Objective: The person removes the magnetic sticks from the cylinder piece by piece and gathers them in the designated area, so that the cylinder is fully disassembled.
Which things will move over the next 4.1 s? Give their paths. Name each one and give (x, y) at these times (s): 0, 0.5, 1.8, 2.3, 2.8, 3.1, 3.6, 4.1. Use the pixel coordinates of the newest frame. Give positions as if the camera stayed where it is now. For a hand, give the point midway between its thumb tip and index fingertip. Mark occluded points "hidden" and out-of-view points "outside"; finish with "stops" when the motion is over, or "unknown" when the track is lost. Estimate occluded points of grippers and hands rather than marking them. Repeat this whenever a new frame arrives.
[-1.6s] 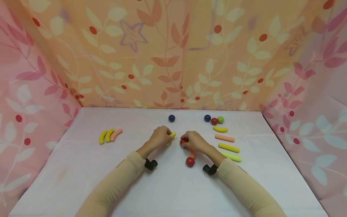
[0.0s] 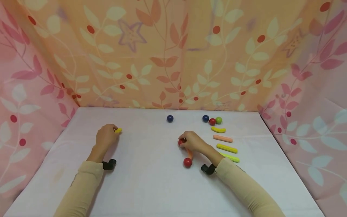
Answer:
left hand: (116, 132) (115, 133) (149, 139) (165, 145) (177, 153) (185, 159) (189, 164) (184, 157)

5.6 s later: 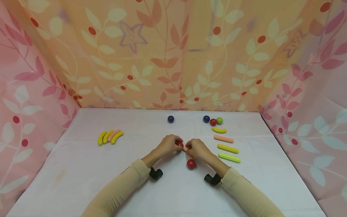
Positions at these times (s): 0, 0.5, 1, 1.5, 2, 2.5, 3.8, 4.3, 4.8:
red magnetic ball: (179, 143) (178, 141) (168, 128) (164, 123) (161, 119) stops
red magnetic ball: (191, 164) (191, 164) (191, 164) (191, 164) (191, 164) (191, 164) (185, 161) (177, 160) (176, 156)
peach curved magnetic stick: (188, 151) (188, 151) (188, 151) (188, 152) (188, 152) (188, 152) (189, 152) (187, 156) (185, 159)
left hand: (182, 147) (180, 143) (170, 129) (165, 123) (161, 120) (160, 118) (174, 140) (180, 157) (178, 158)
right hand: (184, 151) (184, 152) (185, 152) (185, 152) (185, 152) (185, 152) (185, 152) (187, 157) (182, 161)

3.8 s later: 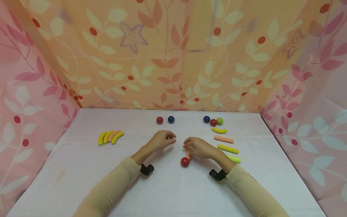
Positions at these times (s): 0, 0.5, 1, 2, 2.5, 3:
red magnetic ball: (185, 162) (177, 160) (176, 156) (168, 142) (147, 124) (146, 119)
peach curved magnetic stick: (189, 152) (187, 156) (185, 159) (185, 159) (184, 160) (179, 159)
left hand: (175, 140) (180, 157) (179, 158) (170, 142) (148, 123) (146, 118)
right hand: (185, 152) (188, 157) (182, 161) (181, 162) (181, 161) (176, 161)

